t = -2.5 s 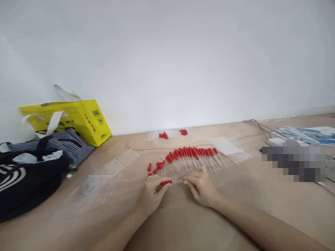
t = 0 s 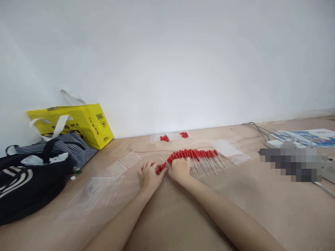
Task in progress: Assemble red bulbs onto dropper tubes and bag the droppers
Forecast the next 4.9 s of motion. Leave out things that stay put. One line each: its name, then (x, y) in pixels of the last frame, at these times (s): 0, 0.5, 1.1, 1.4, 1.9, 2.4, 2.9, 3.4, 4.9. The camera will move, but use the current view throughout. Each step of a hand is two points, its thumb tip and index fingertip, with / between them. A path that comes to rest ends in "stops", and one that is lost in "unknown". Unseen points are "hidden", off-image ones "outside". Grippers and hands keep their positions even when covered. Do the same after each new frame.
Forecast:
red rubber bulb: (159, 171) (167, 172) (170, 175) (168, 179) (172, 187) (172, 185) (185, 153) (182, 152) hidden
clear dropper tube: (169, 173) (182, 172) (184, 175) (180, 179) (183, 186) (182, 185) (190, 161) hidden hidden
red rubber bulb: hidden hidden hidden hidden hidden hidden (160, 166) (160, 166) (165, 175)
clear dropper tube: hidden hidden hidden hidden hidden hidden (167, 177) (167, 177) (183, 177)
left hand: (164, 168)/(162, 167) (165, 174)/(166, 173) (170, 178)/(174, 175) (171, 178)/(174, 179) (176, 187)/(177, 190) (177, 187)/(178, 187) (154, 171)/(153, 168) unknown
right hand: (170, 166)/(173, 168) (193, 174)/(190, 176) (196, 182)/(182, 175) (193, 184)/(180, 180) (192, 188)/(185, 189) (187, 186)/(182, 186) (190, 160)/(189, 157) (182, 160)/(182, 160) (195, 176)/(195, 180)

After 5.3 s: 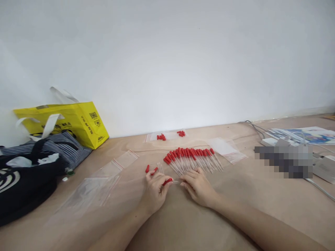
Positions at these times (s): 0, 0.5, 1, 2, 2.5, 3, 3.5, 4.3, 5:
red rubber bulb: (168, 181) (168, 179) (168, 180) (171, 187) (171, 189) (168, 186) (167, 187) (175, 154) hidden
clear dropper tube: (178, 182) (179, 179) (178, 180) (179, 185) (178, 188) (178, 185) (177, 185) (178, 163) hidden
left hand: (170, 181)/(172, 182) (170, 181)/(173, 176) (170, 181)/(173, 177) (173, 187)/(176, 191) (174, 187)/(175, 191) (172, 186)/(172, 187) (172, 187)/(173, 189) (157, 184)/(154, 171) (153, 174)/(151, 170)
right hand: (184, 182)/(182, 184) (185, 182)/(180, 183) (186, 181)/(181, 182) (190, 185)/(182, 186) (183, 189)/(179, 191) (185, 184)/(181, 187) (183, 185)/(180, 189) (180, 162)/(180, 164) (165, 168)/(168, 168)

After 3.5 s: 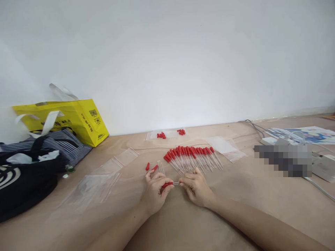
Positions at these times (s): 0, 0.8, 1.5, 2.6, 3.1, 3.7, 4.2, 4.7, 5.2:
red rubber bulb: (167, 184) (175, 152) hidden hidden hidden hidden hidden hidden hidden
clear dropper tube: (177, 183) (178, 161) hidden hidden hidden hidden hidden hidden hidden
red rubber bulb: (155, 168) (155, 168) (155, 168) (169, 174) (168, 178) (169, 183) (167, 183) (192, 153) hidden
clear dropper tube: hidden (163, 174) (164, 173) (182, 175) (179, 177) (178, 182) (176, 182) (198, 160) hidden
left hand: (172, 185)/(173, 186) (157, 182)/(154, 168) (153, 172)/(151, 168) (168, 176)/(171, 174) (170, 178)/(172, 178) (171, 183)/(173, 186) (170, 183)/(172, 186) (148, 167)/(148, 163) (150, 165)/(146, 163)
right hand: (183, 183)/(180, 186) (180, 160)/(180, 162) (165, 166)/(168, 166) (188, 178)/(183, 178) (185, 180)/(179, 181) (188, 185)/(179, 184) (182, 183)/(176, 184) (198, 160)/(194, 158) (195, 158)/(194, 157)

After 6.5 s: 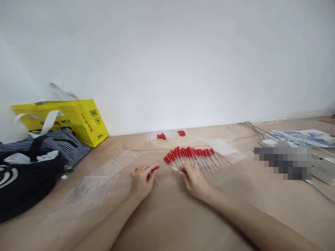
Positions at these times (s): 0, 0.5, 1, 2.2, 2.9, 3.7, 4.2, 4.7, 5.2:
red rubber bulb: (155, 169) (171, 179) (171, 184) (176, 153) hidden hidden hidden hidden hidden
clear dropper tube: (177, 170) (181, 179) (180, 183) (179, 162) hidden hidden hidden hidden hidden
red rubber bulb: (150, 176) (150, 176) (150, 176) (150, 176) (149, 175) (154, 175) (168, 177) (168, 177) (167, 183)
clear dropper tube: (156, 178) (156, 178) (156, 178) (156, 178) (151, 174) (172, 167) (179, 177) (179, 177) (178, 184)
left hand: (156, 170)/(159, 168) (171, 182)/(175, 180) (173, 185)/(176, 187) (147, 172)/(146, 169) (144, 174)/(148, 173) (150, 177)/(151, 174) (169, 180)/(171, 180) (168, 180)/(172, 179) (170, 184)/(172, 185)
right hand: (182, 172)/(179, 173) (187, 182)/(180, 182) (191, 186)/(183, 189) (179, 164)/(178, 164) (152, 177)/(153, 173) (175, 175)/(170, 171) (187, 179)/(183, 182) (186, 181)/(178, 180) (187, 186)/(182, 189)

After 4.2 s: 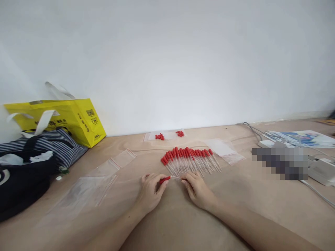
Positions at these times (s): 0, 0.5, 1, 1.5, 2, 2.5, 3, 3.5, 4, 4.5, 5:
red rubber bulb: (165, 179) (165, 179) (164, 185) (165, 188) (161, 181) (154, 166) (161, 157) (161, 158) (158, 159) stops
clear dropper tube: (177, 178) (176, 179) (174, 186) (174, 187) (171, 181) (163, 183) (165, 172) (162, 172) stops
clear zip bag: (223, 149) (223, 149) (223, 149) (223, 149) (223, 149) (223, 149) (223, 149) (223, 149) (223, 149) (223, 148) (198, 161)
left hand: (167, 181)/(168, 182) (166, 181)/(169, 180) (168, 185)/(170, 187) (170, 189)/(170, 193) (165, 181)/(167, 181) (160, 166)/(153, 161) (165, 158)/(161, 155) (159, 156)/(159, 157) (153, 177)/(152, 174) (154, 177)/(153, 175) (148, 171)/(147, 165)
right hand: (184, 181)/(181, 183) (184, 183)/(175, 181) (184, 187)/(179, 191) (182, 190)/(177, 192) (180, 184)/(174, 183) (174, 192)/(175, 195) (186, 181)/(187, 188) (192, 178)/(191, 183) (221, 154)/(219, 153) (219, 153)/(220, 156) (199, 167)/(192, 167)

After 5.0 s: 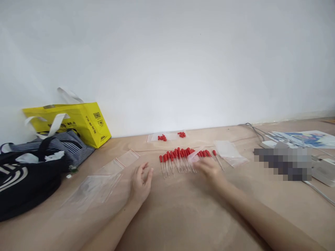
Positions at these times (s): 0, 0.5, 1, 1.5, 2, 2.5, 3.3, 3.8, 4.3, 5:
clear zip bag: (197, 159) (169, 187) (165, 191) (164, 191) (164, 189) (165, 190) (167, 189) (168, 188) (170, 188) (174, 192)
clear dropper with red bulb: hidden hidden hidden hidden hidden hidden (195, 159) (201, 167) (186, 180) (171, 196)
left hand: (152, 170)/(150, 165) (173, 204)/(178, 194) (174, 205)/(176, 185) (175, 209)/(176, 182) (172, 206)/(173, 180) (172, 206)/(172, 178) (170, 201)/(174, 179) (170, 201)/(174, 179) (172, 201)/(176, 178) (172, 198)/(175, 183)
right hand: (200, 167)/(194, 167) (183, 202)/(178, 203) (184, 191)/(183, 189) (180, 208)/(179, 198) (183, 219)/(170, 191) (183, 212)/(173, 203) (187, 149)/(188, 150) (204, 153)/(204, 156) (195, 168)/(195, 171) (183, 190)/(184, 181)

